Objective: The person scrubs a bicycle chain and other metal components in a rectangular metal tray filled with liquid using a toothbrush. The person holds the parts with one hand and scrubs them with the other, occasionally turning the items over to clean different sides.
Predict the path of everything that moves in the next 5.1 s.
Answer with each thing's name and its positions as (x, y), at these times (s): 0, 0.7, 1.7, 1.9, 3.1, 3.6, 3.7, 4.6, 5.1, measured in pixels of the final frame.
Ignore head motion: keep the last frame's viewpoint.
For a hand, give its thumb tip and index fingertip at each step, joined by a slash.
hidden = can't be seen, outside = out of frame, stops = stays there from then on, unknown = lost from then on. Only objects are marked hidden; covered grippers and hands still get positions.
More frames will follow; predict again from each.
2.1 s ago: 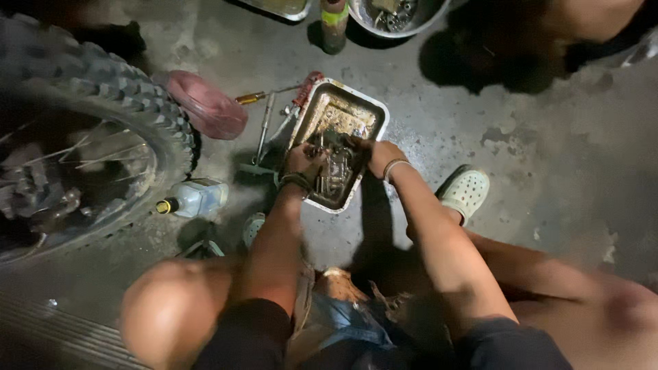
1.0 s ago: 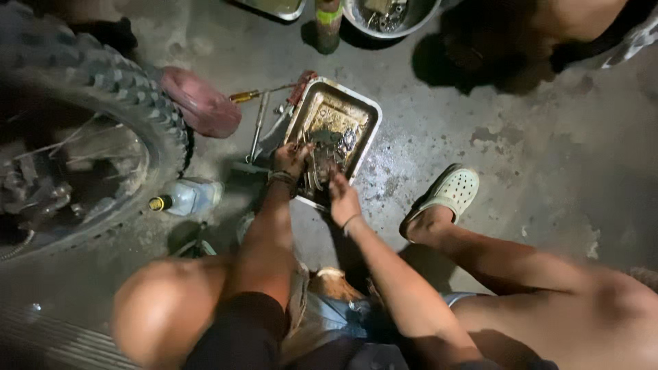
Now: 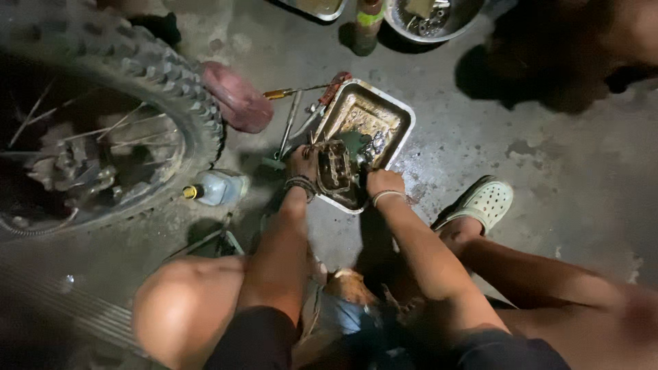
pink toothbrush: (364, 173) (349, 165) (348, 159) (345, 155) (348, 166) (349, 169) (345, 164) (370, 193) (357, 182)
left hand: (308, 143)/(303, 158) (311, 151)/(314, 151) (322, 145)/(318, 146) (317, 149)/(307, 142) (314, 150)/(319, 145) (316, 154)/(313, 140) (315, 155)/(314, 143) (316, 150)/(313, 145) (320, 151)/(312, 142)
right hand: (376, 178)/(378, 183) (352, 176)/(350, 160) (351, 171)/(355, 172) (357, 175)/(359, 173) (344, 194)/(346, 178) (355, 190)/(355, 183) (344, 181)/(344, 165) (372, 203)/(374, 198) (357, 194)/(359, 186)

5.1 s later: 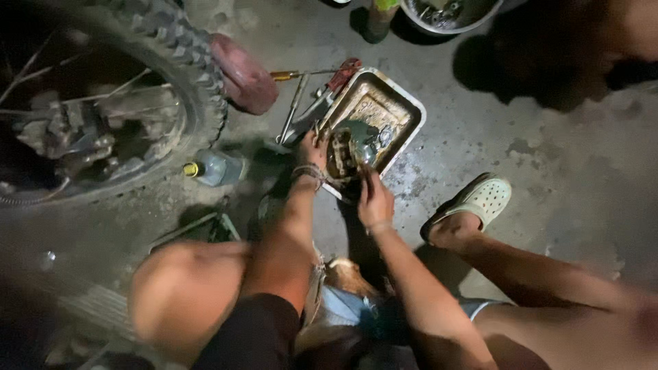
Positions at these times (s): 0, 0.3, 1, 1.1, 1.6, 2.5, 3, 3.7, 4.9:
pink toothbrush: (360, 166) (369, 173) (352, 188) (352, 196) (354, 205) (361, 202) (360, 194) (370, 155) (357, 168)
left hand: (323, 133)/(314, 123) (323, 131)/(320, 122) (312, 129)/(313, 128) (318, 128)/(315, 131) (318, 128)/(315, 134) (320, 132)/(316, 138) (318, 129)/(316, 124) (323, 134)/(320, 131) (318, 130)/(312, 121)
right hand: (359, 179)/(362, 171) (371, 188)/(371, 181) (353, 176)/(353, 171) (351, 181)/(349, 179) (351, 178)/(342, 180) (355, 175)/(348, 182) (346, 173)/(341, 179) (376, 160)/(380, 160) (357, 181)/(362, 176)

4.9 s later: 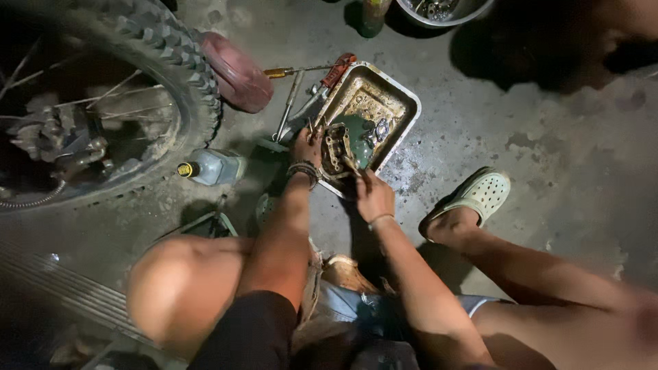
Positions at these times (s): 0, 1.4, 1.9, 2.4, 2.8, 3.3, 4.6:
pink toothbrush: (355, 172) (357, 167) (356, 168) (370, 182) (396, 151) (391, 153) (404, 153)
left hand: (316, 134)/(310, 125) (322, 133)/(319, 132) (316, 131)/(315, 125) (320, 131)/(314, 126) (318, 134)/(317, 126) (317, 136)/(317, 128) (319, 132)/(318, 137)
right hand: (355, 184)/(360, 179) (356, 168)/(361, 178) (356, 168)/(358, 176) (347, 175)/(354, 173) (375, 163)/(380, 167) (360, 171)/(369, 169) (375, 164)/(392, 166)

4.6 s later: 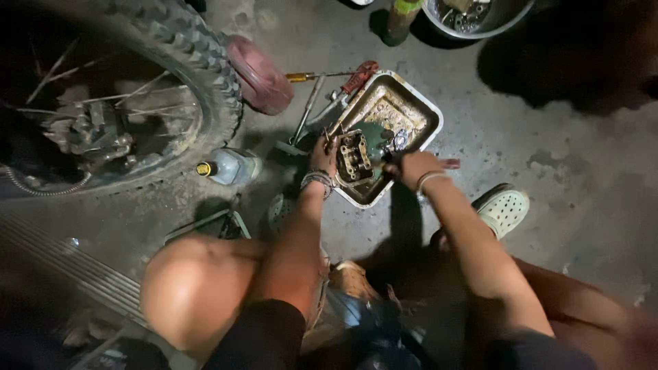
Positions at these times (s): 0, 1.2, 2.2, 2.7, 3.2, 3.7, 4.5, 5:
greasy metal engine part: (354, 157) (361, 169) (374, 162) (372, 161) (370, 161) (366, 165) stops
pink toothbrush: (419, 165) (383, 171) (391, 172) (405, 187) (400, 187) (380, 168) (375, 186) (369, 182)
left hand: (334, 138)/(333, 143) (351, 139)/(349, 145) (366, 151)/(361, 148) (361, 143)/(358, 144) (358, 136)/(355, 140) (351, 134)/(352, 144) (343, 132)/(340, 133) (347, 130)/(333, 131)
right hand: (389, 175)/(406, 177) (390, 187)/(389, 190) (400, 182)/(397, 189) (397, 181)/(399, 186) (384, 177)/(382, 172) (378, 184)/(383, 170) (373, 195)/(376, 187) (367, 193)/(369, 182)

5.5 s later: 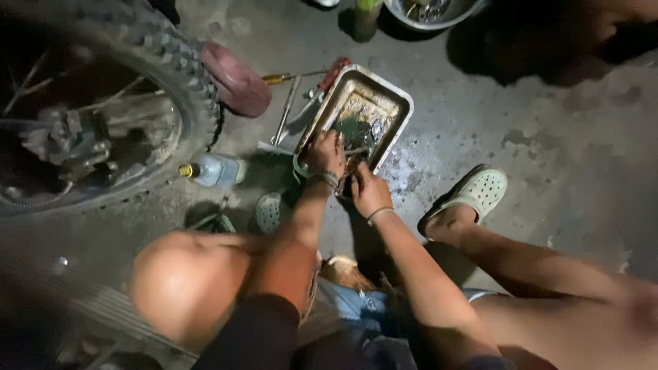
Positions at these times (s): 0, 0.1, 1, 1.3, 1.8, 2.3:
left hand: (342, 134)/(335, 144) (341, 134)/(336, 140) (331, 131)/(331, 136) (330, 133)/(326, 124) (333, 126)/(329, 121) (340, 129)/(338, 131)

